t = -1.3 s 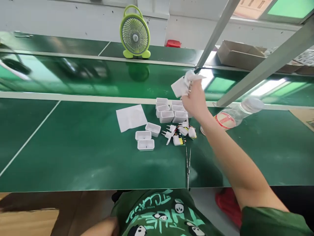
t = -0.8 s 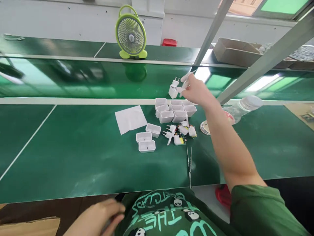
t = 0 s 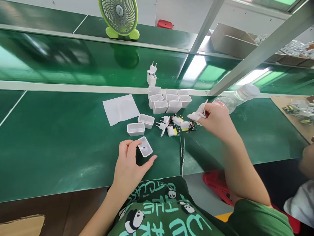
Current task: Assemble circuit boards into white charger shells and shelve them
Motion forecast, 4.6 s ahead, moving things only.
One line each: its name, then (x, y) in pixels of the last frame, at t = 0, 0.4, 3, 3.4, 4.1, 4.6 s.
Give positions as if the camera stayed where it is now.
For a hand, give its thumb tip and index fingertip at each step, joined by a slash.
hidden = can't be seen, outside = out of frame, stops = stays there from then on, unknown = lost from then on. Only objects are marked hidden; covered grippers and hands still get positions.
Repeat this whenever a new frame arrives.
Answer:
white charger shell: (145, 147) (144, 147) (163, 164) (164, 165) (164, 164) (169, 171)
circuit board with wired plug cap: (186, 126) (183, 135) (177, 160) (178, 162) (176, 165) (174, 168)
left hand: (151, 155)/(142, 143) (148, 153)/(140, 140) (165, 172)/(166, 149) (166, 172)/(168, 150) (167, 172)/(169, 150) (171, 187)/(167, 151)
right hand: (190, 115)/(203, 119) (180, 148)/(194, 143) (183, 169)/(179, 148) (182, 172)/(180, 147) unknown

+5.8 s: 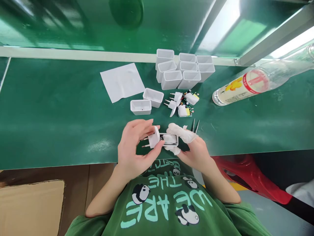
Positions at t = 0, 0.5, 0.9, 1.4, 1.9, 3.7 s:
white charger shell: (169, 140) (170, 140) (165, 141) (164, 142) hidden (177, 28)
white charger shell: (141, 107) (141, 107) (141, 107) (141, 107) (141, 107) (143, 117)
left hand: (159, 142)/(155, 123) (162, 147)/(172, 150) (169, 156)/(164, 151) (170, 151)/(158, 130) (176, 161)/(155, 130) (149, 123)/(144, 124)
right hand: (171, 144)/(170, 126) (172, 144)/(172, 127) (175, 146)/(163, 142) (174, 146)/(161, 143) unknown

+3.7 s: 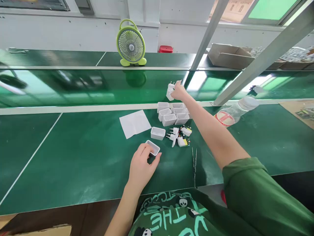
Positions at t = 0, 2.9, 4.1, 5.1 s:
white charger shell: (170, 94) (124, 106) (124, 106) hidden
white charger shell: (153, 148) (173, 170) stops
circuit board with wired plug cap: (186, 131) (191, 167) (187, 168) hidden
left hand: (158, 153)/(154, 154) (182, 184)/(176, 156) (182, 182)/(179, 156) (184, 185)/(177, 157)
right hand: (172, 94)/(172, 83) (199, 187)/(197, 151) (195, 182)/(192, 152) unknown

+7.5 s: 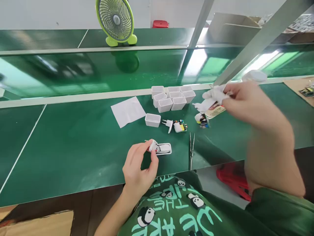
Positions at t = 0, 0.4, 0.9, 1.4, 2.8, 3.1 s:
white charger shell: (163, 149) (164, 147) (160, 147) (162, 149) (165, 78) (161, 77)
white charger shell: (153, 120) (153, 120) (153, 120) (153, 120) (153, 126) (154, 135)
circuit board with wired plug cap: (202, 119) (182, 113) stops
left hand: (152, 151)/(153, 143) (157, 158)/(163, 157) (159, 157)/(163, 157) (141, 159)/(139, 160) (157, 136)/(155, 123) (159, 138)/(156, 132)
right hand: (217, 97)/(212, 104) (175, 155)/(172, 130) (171, 153)/(157, 148) (175, 159)/(164, 148) (171, 70)/(168, 63) (192, 103)/(188, 102)

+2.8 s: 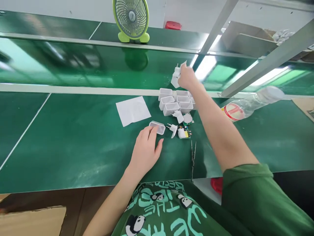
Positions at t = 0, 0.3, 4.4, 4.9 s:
white charger shell: (158, 128) (158, 138) (163, 159) (162, 145)
circuit board with wired plug cap: (187, 119) (187, 119) (171, 159) (162, 145)
left hand: (160, 139)/(160, 126) (163, 142)/(160, 135) (168, 180)/(162, 140) (151, 157)/(152, 140)
right hand: (182, 73)/(180, 65) (200, 110)/(197, 109) (183, 161)/(166, 146) (171, 148)/(161, 135)

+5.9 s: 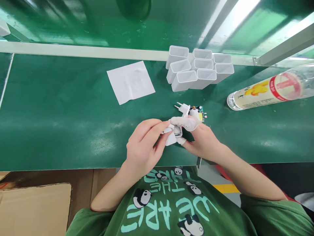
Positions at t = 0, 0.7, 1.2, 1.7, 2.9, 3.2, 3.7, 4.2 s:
white charger shell: (173, 132) (161, 133) (157, 131) (141, 144) (177, 15) outside stops
white charger shell: (185, 81) (185, 81) (185, 81) (185, 81) (185, 81) (185, 81) (185, 81) (160, 106)
left hand: (166, 132)/(170, 127) (172, 142)/(168, 125) (135, 135)/(134, 123) (168, 166)/(157, 129) (152, 140)/(151, 124) (162, 140)/(168, 127) (176, 92)/(178, 79) (157, 111)/(151, 109)
right hand: (178, 134)/(171, 121) (179, 135)/(162, 135) (174, 140)/(172, 131) (175, 143)/(161, 122) unknown

